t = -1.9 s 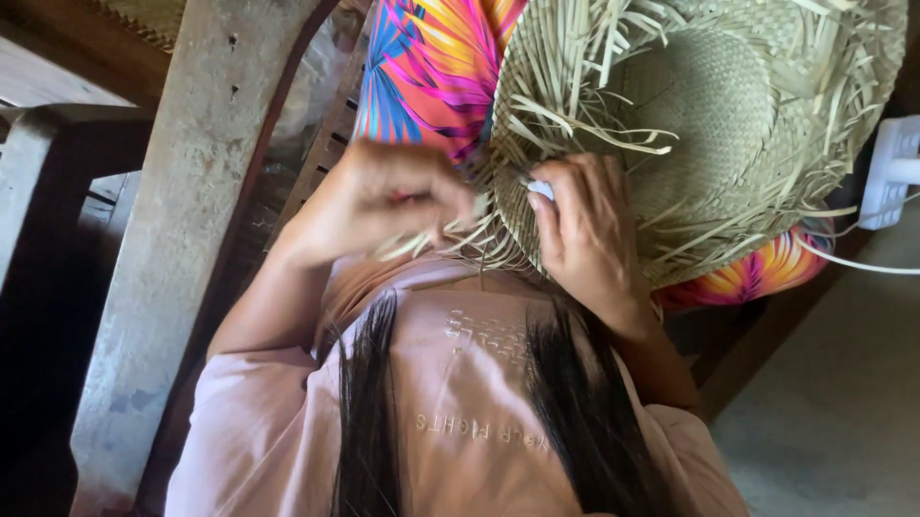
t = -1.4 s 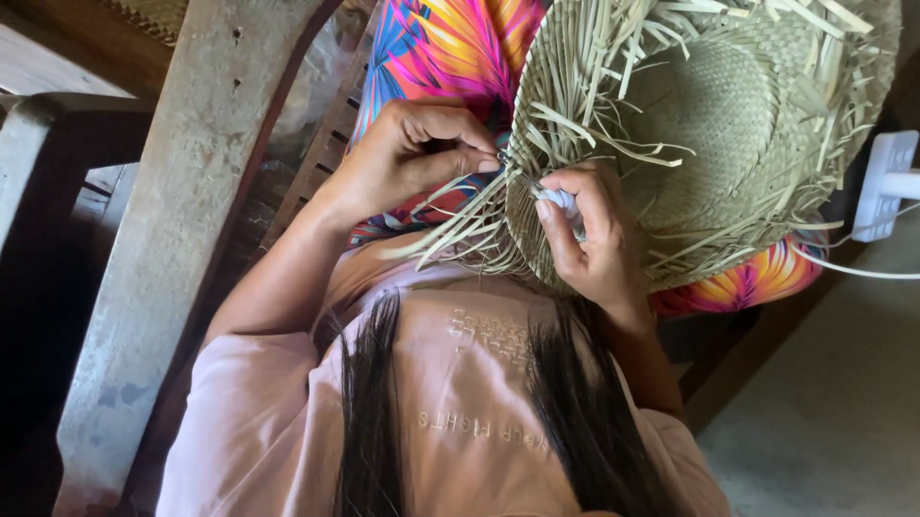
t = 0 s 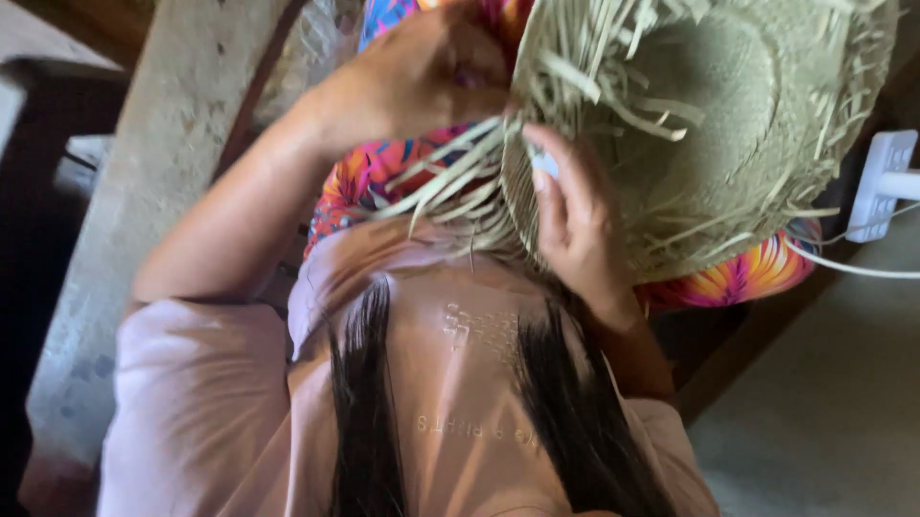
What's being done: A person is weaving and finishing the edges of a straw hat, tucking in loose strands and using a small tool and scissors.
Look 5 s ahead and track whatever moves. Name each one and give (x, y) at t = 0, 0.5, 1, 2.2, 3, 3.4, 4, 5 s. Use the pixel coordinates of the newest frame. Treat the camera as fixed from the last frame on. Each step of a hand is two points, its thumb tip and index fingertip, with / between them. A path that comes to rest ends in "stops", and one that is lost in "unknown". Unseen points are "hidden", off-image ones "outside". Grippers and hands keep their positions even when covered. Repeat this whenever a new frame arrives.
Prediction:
woven straw hat: (697, 89) (703, 153) (696, 202) (692, 148) (698, 111) (706, 82) (735, 80) (714, 32)
small white-handled metal tool: (542, 159) (587, 129) (557, 151) hidden hidden (539, 140) (636, 159) (910, 37)
right hand: (544, 169)/(532, 129) (589, 140)/(585, 93) (557, 164)/(554, 105) (558, 255)/(534, 198) (535, 169)/(509, 121) (499, 133)/(530, 110) (583, 159)/(618, 135) (773, 18)/outside

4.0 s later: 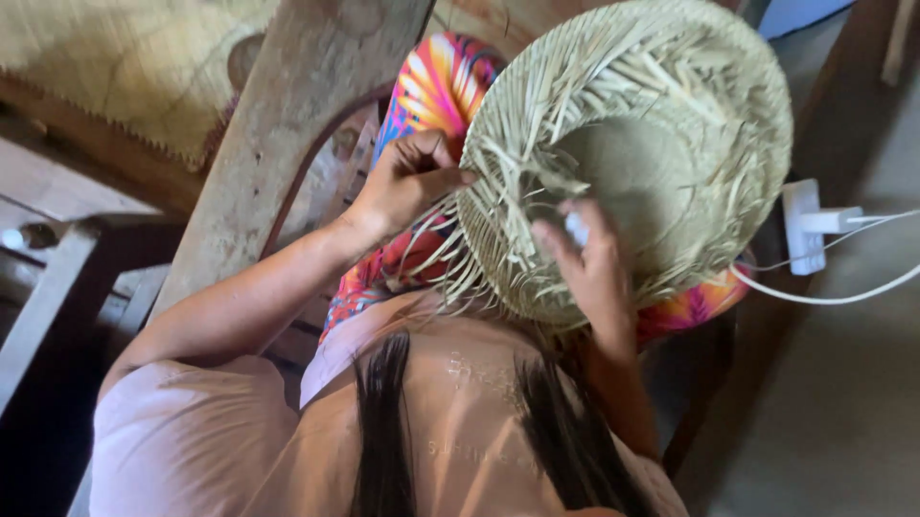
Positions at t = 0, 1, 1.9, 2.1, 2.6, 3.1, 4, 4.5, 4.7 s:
woven straw hat: (625, 162) (603, 134) (609, 127) (610, 127) (612, 117) (608, 108) stops
small white-handled metal tool: (575, 225) (704, 126) (512, 117) (509, 117) (530, 107) (517, 103) (587, 85) (559, 76) (552, 79)
left hand: (473, 174)/(463, 174) (507, 91)/(507, 58) (493, 62)/(482, 67) (489, 50)/(478, 67) (487, 76)/(483, 60) (487, 55)/(484, 51) (503, 74)/(508, 59) (503, 64)/(512, 60) (501, 62)/(509, 57)
right hand: (534, 231)/(559, 211) (622, 126)/(640, 96) (495, 114)/(498, 111) (493, 116)/(498, 113) (504, 105)/(510, 91) (489, 99)/(492, 104) (556, 78)/(556, 65) (544, 69)/(539, 53) (536, 72)/(535, 58)

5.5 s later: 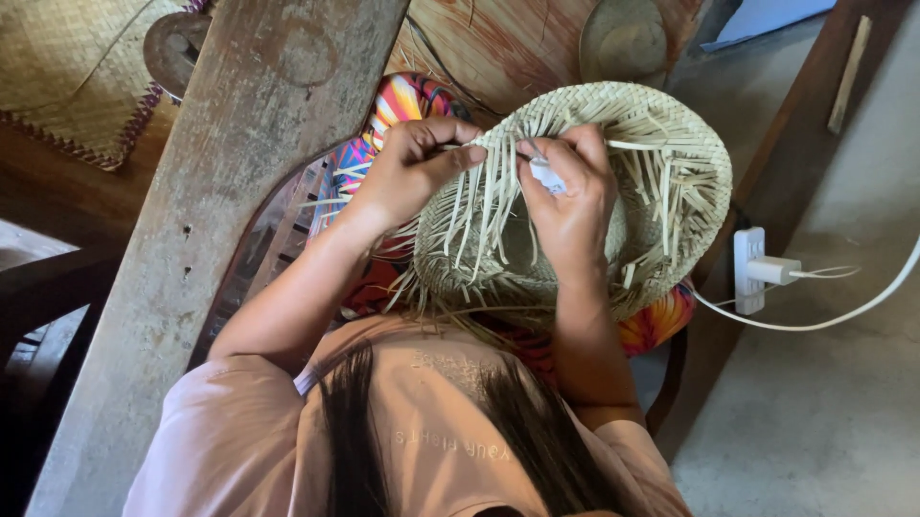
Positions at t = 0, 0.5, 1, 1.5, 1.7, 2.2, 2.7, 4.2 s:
woven straw hat: (589, 205) (588, 205) (585, 205) (563, 196) (556, 200) (549, 203) (549, 205) (554, 199)
small white-handled metal tool: (543, 171) (544, 172) (558, 171) (569, 203) (585, 197) (602, 193) (606, 178) (486, 199)
left hand: (482, 154)/(492, 146) (488, 176)/(491, 153) (494, 175)/(497, 157) (464, 157)/(460, 150) (468, 166)/(464, 144) (454, 156)/(450, 147) (452, 157)/(447, 150) (452, 162)/(447, 140)
right hand: (517, 158)/(519, 147) (511, 161)/(514, 154) (509, 162)/(521, 158) (516, 178)/(528, 174) (534, 175)/(542, 172) (554, 165)/(566, 169) (565, 152)/(575, 159) (443, 192)/(454, 181)

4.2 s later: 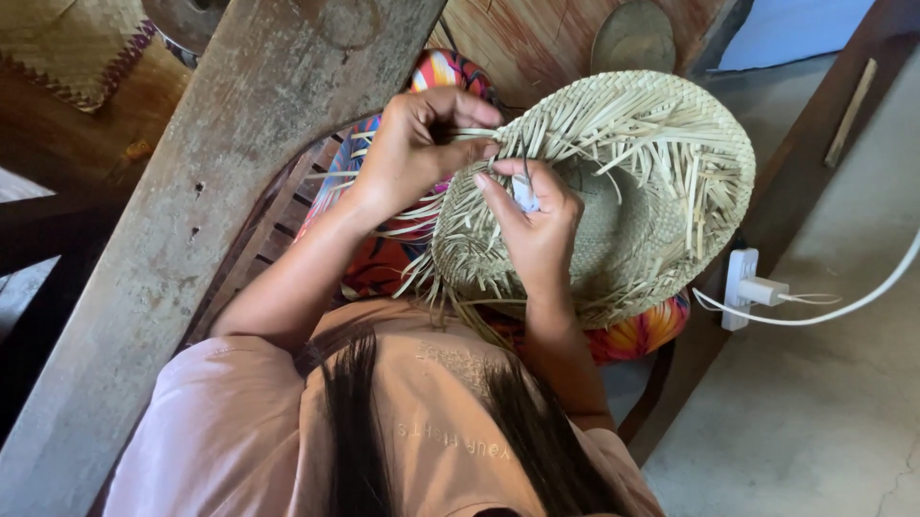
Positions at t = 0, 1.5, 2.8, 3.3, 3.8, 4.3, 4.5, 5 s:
woven straw hat: (597, 198) (614, 198) (616, 205) (611, 197) (608, 196) (606, 193) (605, 194) (611, 199)
small white-handled metal tool: (525, 190) (551, 165) (632, 140) (595, 157) (598, 140) (600, 139) (582, 159) (568, 168)
left hand: (497, 148)/(494, 124) (490, 132)/(494, 130) (561, 118)/(537, 129) (544, 97)/(499, 127) (533, 126)/(518, 134) (517, 133)/(525, 127) (520, 132)/(524, 126) (518, 138)/(509, 145)
right hand: (481, 177)/(494, 168) (513, 147)/(535, 147) (599, 130)/(580, 134) (555, 148)/(564, 141) (554, 114)/(572, 125) (551, 118)/(566, 133) (540, 146)/(545, 139) (525, 150)/(536, 142)

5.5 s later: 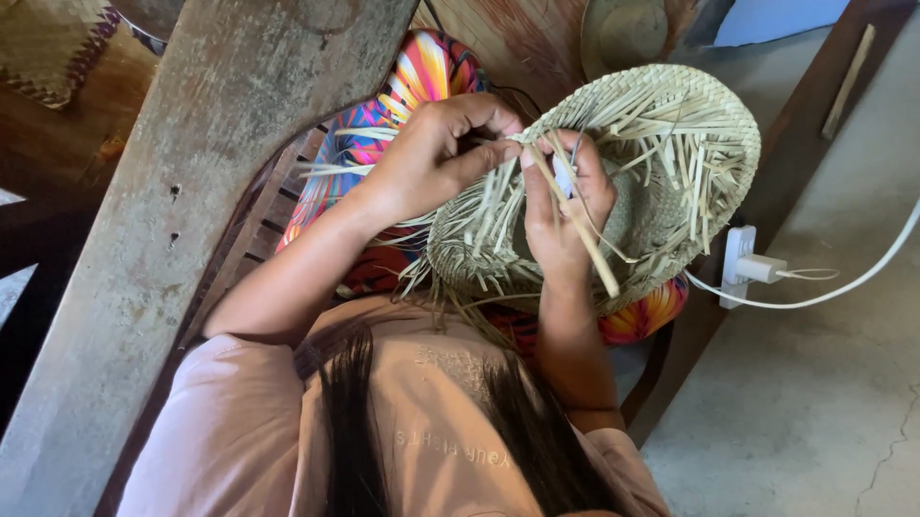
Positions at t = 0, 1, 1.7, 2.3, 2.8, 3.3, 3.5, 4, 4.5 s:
woven straw hat: (615, 191) (597, 175) (607, 187) (603, 179) (600, 176) (598, 175) stops
small white-handled metal tool: (565, 169) (537, 154) (553, 158) (542, 149) (533, 145) (532, 136) (531, 130) (524, 139) (511, 181)
left hand: (520, 155)/(517, 144) (486, 136)/(476, 124) (512, 167)/(517, 148) (490, 167)/(492, 139) (479, 157)/(480, 152) (466, 138)/(471, 133) (466, 142)/(471, 139) (463, 148)/(470, 140) (463, 145)/(456, 139)
right hand: (528, 154)/(538, 150) (505, 132)/(511, 121) (541, 136)/(546, 129) (516, 130)/(518, 128) (514, 129)/(523, 113) (492, 126)/(499, 123) (504, 126)/(511, 120) (489, 130)/(497, 129) (470, 168)/(480, 166)

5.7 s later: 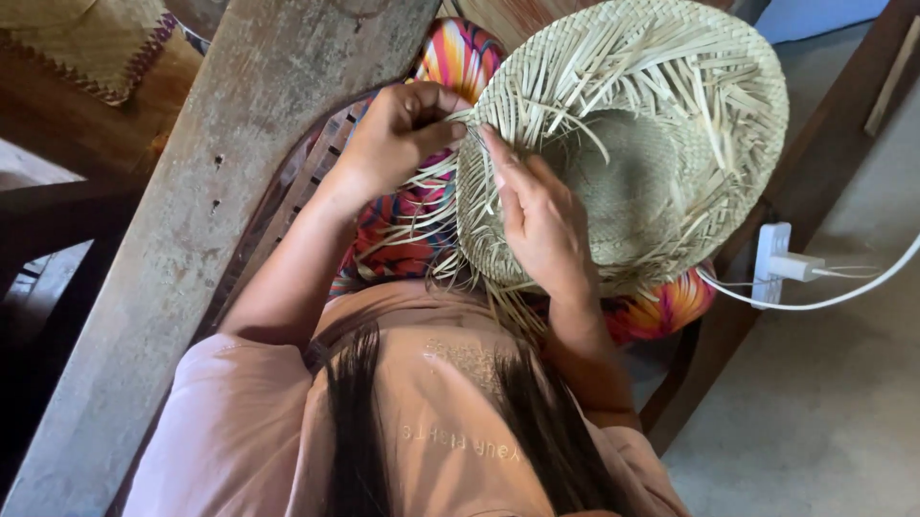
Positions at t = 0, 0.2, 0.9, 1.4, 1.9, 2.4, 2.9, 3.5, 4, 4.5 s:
woven straw hat: (621, 151) (624, 147) (631, 144) (633, 144) (640, 134) (650, 131) (648, 121) (652, 120) stops
left hand: (467, 129)/(470, 125) (466, 128)/(470, 116) (474, 126)/(475, 111) (480, 131)/(479, 121) (476, 114)/(469, 125) (472, 115)/(464, 132) (472, 143)/(461, 137) (468, 133)/(461, 146) (469, 148)/(454, 154) (420, 119)/(447, 90)
right hand: (509, 181)/(491, 128) (507, 182)/(496, 131) (516, 184)/(504, 133) (513, 182)/(499, 128) (500, 165)/(494, 130) (496, 157)/(494, 130) (502, 162)/(487, 127) (496, 161)/(491, 133) (488, 163)/(485, 146) (489, 160)/(490, 132)

